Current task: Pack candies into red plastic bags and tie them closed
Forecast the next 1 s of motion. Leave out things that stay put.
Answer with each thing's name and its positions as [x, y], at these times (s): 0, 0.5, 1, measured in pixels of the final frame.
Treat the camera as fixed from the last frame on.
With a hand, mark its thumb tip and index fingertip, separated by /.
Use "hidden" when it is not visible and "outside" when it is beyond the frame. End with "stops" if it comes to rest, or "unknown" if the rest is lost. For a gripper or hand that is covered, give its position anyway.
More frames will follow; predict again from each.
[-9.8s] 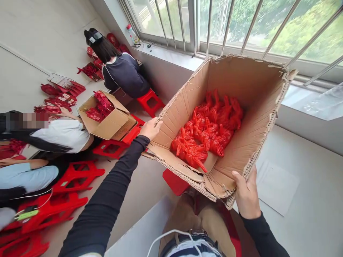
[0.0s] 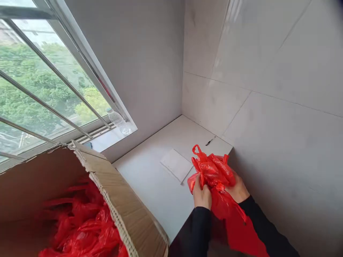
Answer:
bunch of red plastic bags: [212, 173] [178, 126] [179, 130]
right hand: [219, 178]/[218, 172] [178, 128]/[179, 125] [193, 152]/[193, 143]

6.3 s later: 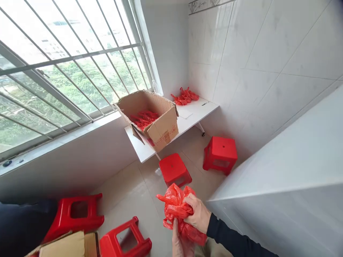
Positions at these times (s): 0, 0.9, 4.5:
open cardboard box: [148, 120] [148, 120] [183, 158]
bunch of red plastic bags: [180, 211] [185, 101] hidden
left hand: [177, 215]/[182, 206] [183, 101]/[184, 105] unknown
right hand: [186, 215]/[188, 212] [187, 97]/[187, 98] [178, 136]/[173, 137]

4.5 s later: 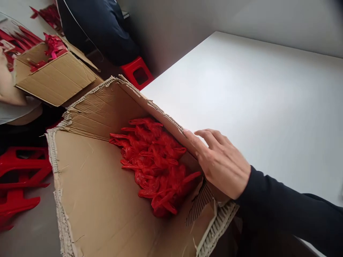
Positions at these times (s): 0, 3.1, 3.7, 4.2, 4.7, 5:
open cardboard box: [137, 175] [158, 134] stops

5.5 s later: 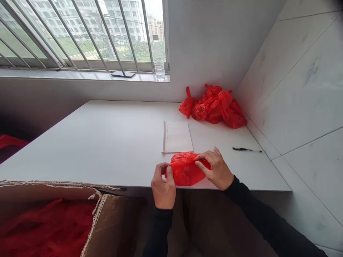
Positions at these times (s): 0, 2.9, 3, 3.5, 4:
red plastic bag with candies: [186, 168] [192, 171] [192, 173] [189, 177] [191, 175]
left hand: [167, 167]/[168, 167] [165, 171]/[164, 169] [164, 178]/[161, 170] [179, 179]/[168, 181] [172, 168]/[171, 165]
right hand: [199, 161]/[199, 160] [224, 161]/[224, 163] [221, 166]/[224, 167] [202, 183]/[192, 183] [201, 179]/[195, 176]

